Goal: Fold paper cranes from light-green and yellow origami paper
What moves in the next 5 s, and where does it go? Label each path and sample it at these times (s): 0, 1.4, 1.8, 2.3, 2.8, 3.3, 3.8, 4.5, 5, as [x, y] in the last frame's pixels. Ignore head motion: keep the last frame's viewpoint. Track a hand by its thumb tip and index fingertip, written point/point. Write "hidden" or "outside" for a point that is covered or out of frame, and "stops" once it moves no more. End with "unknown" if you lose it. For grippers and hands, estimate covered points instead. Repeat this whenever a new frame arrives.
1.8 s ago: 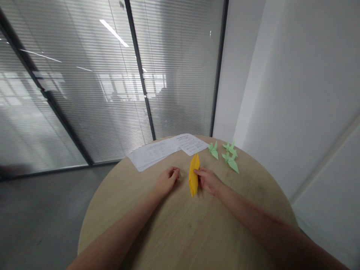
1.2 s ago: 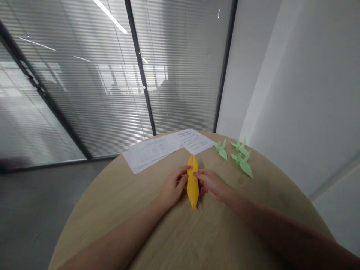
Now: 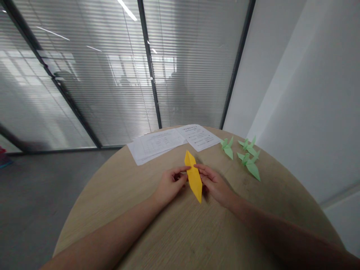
yellow origami paper crane: [193, 176] [192, 183] [193, 182] [193, 185] [196, 168] [190, 183] [192, 181] [194, 172] [195, 170]
left hand: [188, 176]/[192, 169] [191, 176]/[187, 175] [189, 176]/[188, 177] [189, 181]/[193, 183] [192, 176]/[194, 177] [189, 172]/[190, 169] [191, 173]/[192, 174] [193, 177]/[193, 174] [193, 177]/[189, 171]
right hand: [197, 176]/[193, 167] [193, 179]/[194, 172] [194, 177]/[195, 176] [194, 180]/[196, 180] [197, 179]/[193, 179] [196, 181]/[192, 173] [195, 180]/[194, 173] [195, 178]/[195, 173] [194, 178]/[198, 170]

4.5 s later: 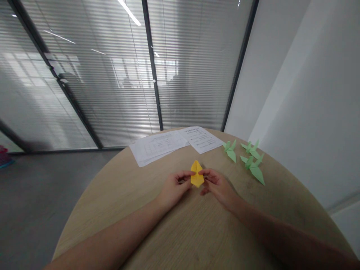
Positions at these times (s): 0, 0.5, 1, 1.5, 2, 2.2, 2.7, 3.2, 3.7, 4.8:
left hand: [196, 180]/[196, 177] [196, 180]/[192, 174] [197, 179]/[194, 188] [197, 180]/[191, 189] [195, 176]/[193, 184] [197, 179]/[198, 183] [196, 182]/[195, 181] [195, 183]/[196, 182] [195, 180]/[190, 172] [195, 180]/[195, 169]
right hand: [199, 181]/[198, 175] [197, 181]/[201, 173] [198, 179]/[198, 181] [198, 181]/[201, 185] [198, 178]/[198, 180] [200, 176]/[199, 172] [198, 179]/[197, 178] [196, 185]/[196, 178] [198, 181]/[201, 172] [198, 180]/[202, 161]

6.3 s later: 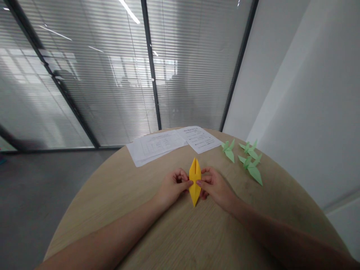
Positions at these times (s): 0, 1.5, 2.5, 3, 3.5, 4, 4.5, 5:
left hand: [196, 182]/[185, 182] [197, 182]/[192, 180] [192, 180]/[190, 177] [193, 178]/[189, 174] [193, 179]/[188, 173] [193, 179]/[190, 184] [194, 182]/[192, 189] [192, 176]/[190, 182]
right hand: [194, 181]/[201, 175] [193, 185]/[195, 180] [196, 180]/[199, 173] [198, 180]/[197, 180] [197, 177]/[197, 174] [194, 182]/[197, 186] stops

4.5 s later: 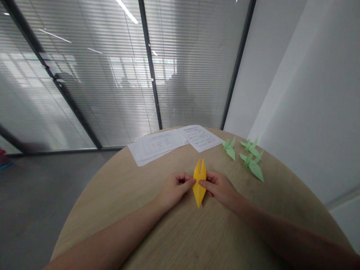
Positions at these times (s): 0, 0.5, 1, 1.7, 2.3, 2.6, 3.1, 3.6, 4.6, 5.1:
yellow origami paper crane: [200, 182] [202, 183] [203, 191] [204, 192] [202, 191] stops
left hand: [196, 181]/[193, 187] [194, 174]/[192, 180] [190, 174]/[192, 166] [192, 175]/[192, 169] [189, 175]/[192, 172] [188, 175]/[190, 173] [190, 173]/[189, 174] [191, 172]/[188, 171] [188, 168]/[190, 173] [191, 171]/[189, 179]
right hand: [196, 182]/[198, 184] [197, 182]/[198, 185] [198, 192]/[197, 193] [198, 193]/[197, 194] [196, 192]/[196, 192] stops

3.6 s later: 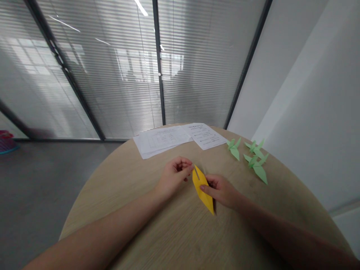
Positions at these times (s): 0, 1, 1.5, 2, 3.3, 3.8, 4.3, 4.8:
yellow origami paper crane: [203, 188] [203, 188] [203, 188] [203, 187] [205, 182] [200, 178] [200, 173] [198, 176]
left hand: [196, 167]/[191, 166] [192, 164]/[194, 169] [195, 167]/[192, 174] [187, 159]/[184, 174] [201, 176]/[199, 176] [195, 173]/[198, 175] [191, 167]/[194, 168] [193, 174]/[198, 174]
right hand: [197, 189]/[198, 189] [198, 187]/[198, 188] [197, 189]/[198, 189] [197, 187]/[198, 189] [206, 176]/[206, 177] [207, 174]/[207, 175] [207, 171]/[207, 172] [206, 175]/[205, 176]

